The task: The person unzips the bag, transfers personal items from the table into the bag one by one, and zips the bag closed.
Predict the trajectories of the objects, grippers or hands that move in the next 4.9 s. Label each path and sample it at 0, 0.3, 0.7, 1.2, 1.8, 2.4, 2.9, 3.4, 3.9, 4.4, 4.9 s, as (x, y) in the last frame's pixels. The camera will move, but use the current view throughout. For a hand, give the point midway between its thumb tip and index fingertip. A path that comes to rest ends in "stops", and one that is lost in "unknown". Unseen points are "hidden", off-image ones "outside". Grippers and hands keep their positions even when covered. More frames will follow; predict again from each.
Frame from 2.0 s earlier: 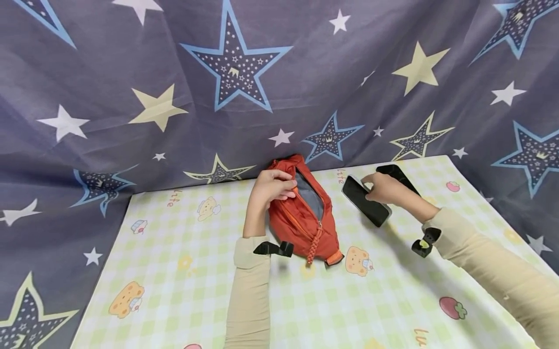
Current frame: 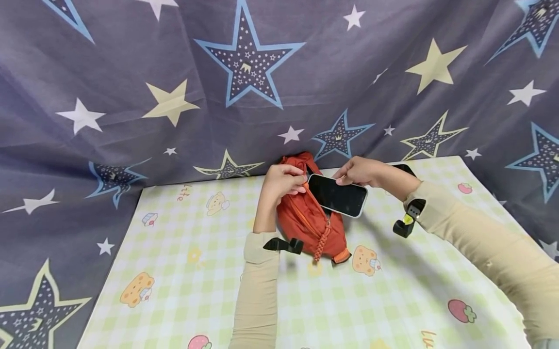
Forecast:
white-edged smartphone: (338, 196) (336, 198) (336, 198) (325, 191) (321, 192) (317, 190) hidden hidden hidden hidden hidden
right hand: (327, 180) (324, 184) (327, 187) (314, 181) (314, 187) (307, 188) (303, 187) (301, 190) (306, 184) (344, 168) (381, 170)

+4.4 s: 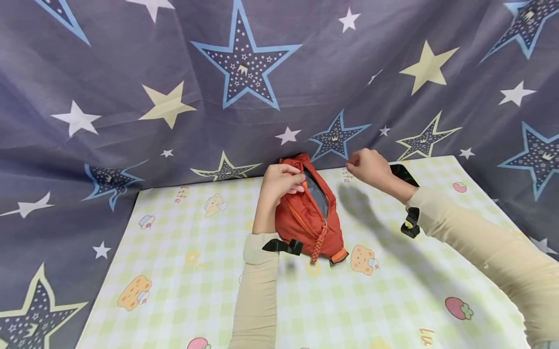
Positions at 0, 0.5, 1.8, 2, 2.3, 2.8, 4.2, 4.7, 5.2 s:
black smartphone: (405, 177) (405, 177) (402, 182) (401, 182) (400, 180) (400, 180) (397, 184) (367, 187) (344, 184)
right hand: (340, 168) (377, 170) (394, 177) (394, 177) (394, 176) (394, 175) (401, 182) (367, 185) (352, 183)

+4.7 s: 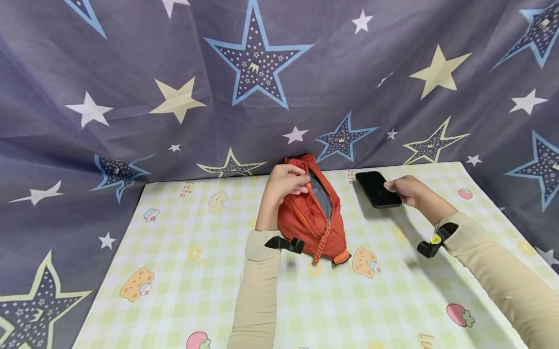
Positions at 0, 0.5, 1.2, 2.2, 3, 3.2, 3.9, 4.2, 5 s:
black smartphone: (378, 189) (362, 187) (350, 178) (340, 180) (341, 188) (341, 189) (333, 192) (329, 194) (322, 195)
right hand: (372, 187) (357, 185) (345, 175) (336, 174) (334, 175) (333, 175) (323, 178) (316, 180) (311, 187)

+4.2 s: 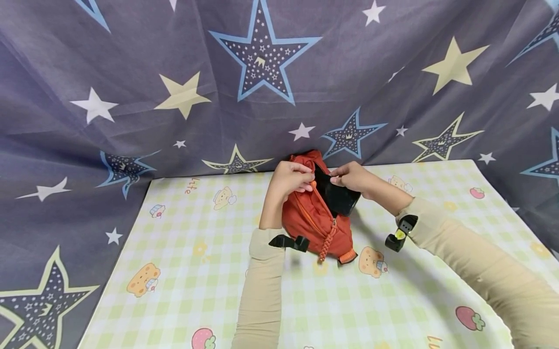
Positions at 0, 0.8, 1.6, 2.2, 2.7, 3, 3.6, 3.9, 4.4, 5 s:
black smartphone: (335, 192) (328, 193) (323, 190) (323, 190) (324, 193) (323, 193) (324, 193) (323, 192) hidden hidden
right hand: (322, 178) (317, 185) (312, 184) (314, 182) (314, 189) (314, 190) (315, 189) (314, 185) (311, 190) (313, 190)

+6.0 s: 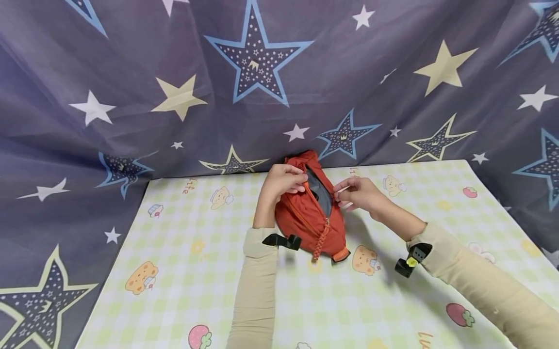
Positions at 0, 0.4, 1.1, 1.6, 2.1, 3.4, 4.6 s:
red waist bag: (311, 207) (308, 208) (308, 208) (309, 208) (311, 208) (311, 189) (310, 191)
left hand: (299, 175) (285, 168) (285, 163) (290, 168) (276, 169) (263, 182) (258, 168)
right hand: (327, 193) (333, 208) (328, 228) (328, 232) (341, 224) (346, 176) (344, 177)

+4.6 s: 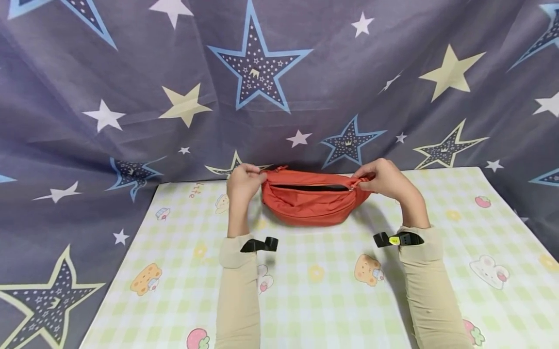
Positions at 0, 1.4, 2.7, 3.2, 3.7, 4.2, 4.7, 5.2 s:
left hand: (261, 173) (343, 184) (325, 188) (304, 184) (291, 182) (269, 176) (251, 175) (243, 177)

